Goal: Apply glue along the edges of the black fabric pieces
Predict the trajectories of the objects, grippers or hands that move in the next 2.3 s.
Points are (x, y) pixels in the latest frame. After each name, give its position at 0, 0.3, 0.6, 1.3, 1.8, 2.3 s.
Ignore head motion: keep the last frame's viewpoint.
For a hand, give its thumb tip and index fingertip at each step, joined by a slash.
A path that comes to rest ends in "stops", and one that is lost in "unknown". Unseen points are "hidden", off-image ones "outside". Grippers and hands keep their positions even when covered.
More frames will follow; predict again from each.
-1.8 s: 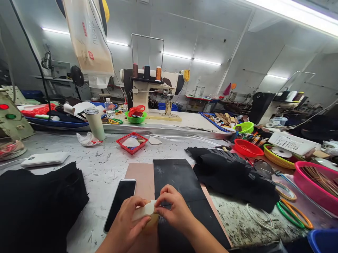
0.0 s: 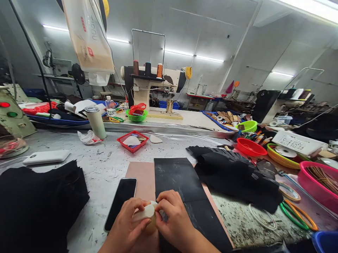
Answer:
left hand: (147, 217)/(144, 212) (148, 215)/(145, 206) (149, 214)/(145, 207) (142, 219)/(148, 212) (142, 218)/(147, 215) (145, 214)/(142, 222)
right hand: (162, 211)/(157, 214) (160, 210)/(156, 215) (161, 216)/(155, 211) (158, 214)/(153, 219) (154, 214)/(154, 220) (150, 213)/(153, 220)

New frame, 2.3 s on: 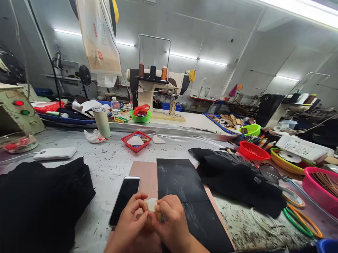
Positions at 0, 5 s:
right hand: (154, 209)/(157, 216) (252, 139)/(251, 139)

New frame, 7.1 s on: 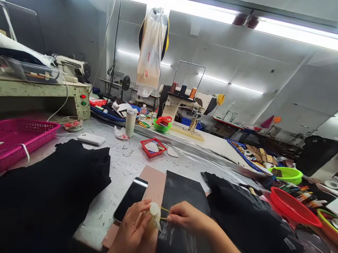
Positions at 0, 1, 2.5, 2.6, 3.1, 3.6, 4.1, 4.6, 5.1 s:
plastic bottle of amber glue: (150, 226) (148, 225) (152, 217) (151, 217) (151, 219) (155, 217) (151, 224) (152, 219) (151, 220)
yellow rubber band: (164, 214) (154, 216) (157, 212) (157, 212) (156, 215) (161, 214) (166, 213) (162, 207) (161, 209)
left hand: (149, 216)/(152, 208) (148, 217)/(151, 205) (158, 217)/(155, 205) (157, 216)/(156, 205) (155, 215)/(155, 205) (145, 224)/(165, 208) (156, 213)/(161, 209) (156, 210)/(152, 208) (153, 213)/(149, 211)
right hand: (168, 219)/(173, 227) (151, 222)/(147, 209) (155, 222)/(153, 201) (156, 220)/(151, 205) (153, 219)/(153, 194) (150, 225)/(155, 198) (172, 225)/(171, 223) (171, 198)/(174, 188) (163, 193)/(167, 198)

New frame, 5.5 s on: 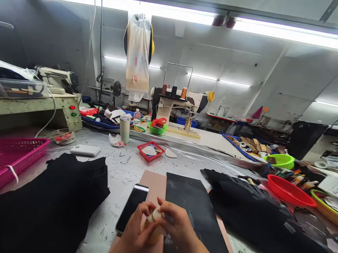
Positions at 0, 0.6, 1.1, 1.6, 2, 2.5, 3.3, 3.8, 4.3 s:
plastic bottle of amber glue: (153, 232) (152, 230) (153, 232) (150, 224) (149, 222) (151, 219) (151, 218) (156, 213) hidden
white cloth strip: (156, 214) (158, 214) (155, 213) (153, 203) (150, 198) (154, 201) (152, 198) hidden hidden
yellow rubber band: (155, 218) (154, 215) hidden hidden hidden (153, 204) (152, 200) hidden hidden
left hand: (154, 220)/(149, 219) (153, 224)/(152, 214) (154, 216)/(160, 205) (151, 206)/(155, 199) (149, 201)/(155, 194) (155, 207)/(156, 192) (155, 214)/(156, 189) (159, 212)/(159, 190) (158, 209)/(161, 191)
right hand: (156, 217)/(157, 217) (157, 221)/(155, 210) (160, 219)/(159, 212) (161, 206)/(156, 209) (159, 200)/(158, 205) (159, 209)/(162, 216) (159, 201)/(156, 205) (164, 202)/(160, 205) (164, 202)/(160, 204)

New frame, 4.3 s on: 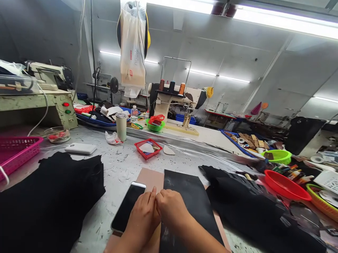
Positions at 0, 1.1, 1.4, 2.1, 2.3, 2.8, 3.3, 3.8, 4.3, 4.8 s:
plastic bottle of amber glue: hidden (146, 224) (151, 244) outside outside outside (146, 244) (157, 250) outside (153, 248)
white cloth strip: hidden (143, 210) (148, 211) (155, 238) (156, 234) (161, 236) (145, 206) (157, 219) (165, 226) (152, 218)
yellow rubber band: hidden hidden (148, 213) (154, 244) (155, 238) (161, 242) (146, 210) (156, 224) (170, 239) (152, 223)
left hand: (155, 208)/(157, 190) (145, 216)/(143, 200) (148, 212)/(144, 203) (158, 251)/(158, 236) (158, 251)/(160, 229) (163, 242)/(166, 229) (146, 208)/(147, 205) (161, 225)/(161, 216) (163, 223)/(165, 222) (155, 220)/(154, 213)
right hand: (160, 201)/(156, 203) (154, 210)/(147, 207) (154, 227)/(152, 215) (168, 245)/(161, 242) (172, 245)/(160, 235) (173, 248)/outside (181, 242)/(176, 246) (175, 228)/(164, 225) (182, 252)/outside (173, 223)/(164, 223)

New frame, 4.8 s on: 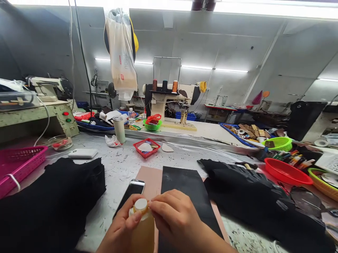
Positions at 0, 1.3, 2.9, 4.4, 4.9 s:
plastic bottle of amber glue: (142, 231) (156, 221) hidden (150, 233) (149, 235)
white cloth strip: (140, 206) (155, 206) (152, 198) (151, 227) (151, 223)
yellow rubber band: (142, 211) (160, 210) hidden (152, 234) (151, 230)
left hand: (143, 208)/(146, 203) (155, 210)/(154, 198) unknown
right hand: (158, 209)/(149, 209) (193, 182)/(190, 192) (165, 208)/(163, 203) unknown

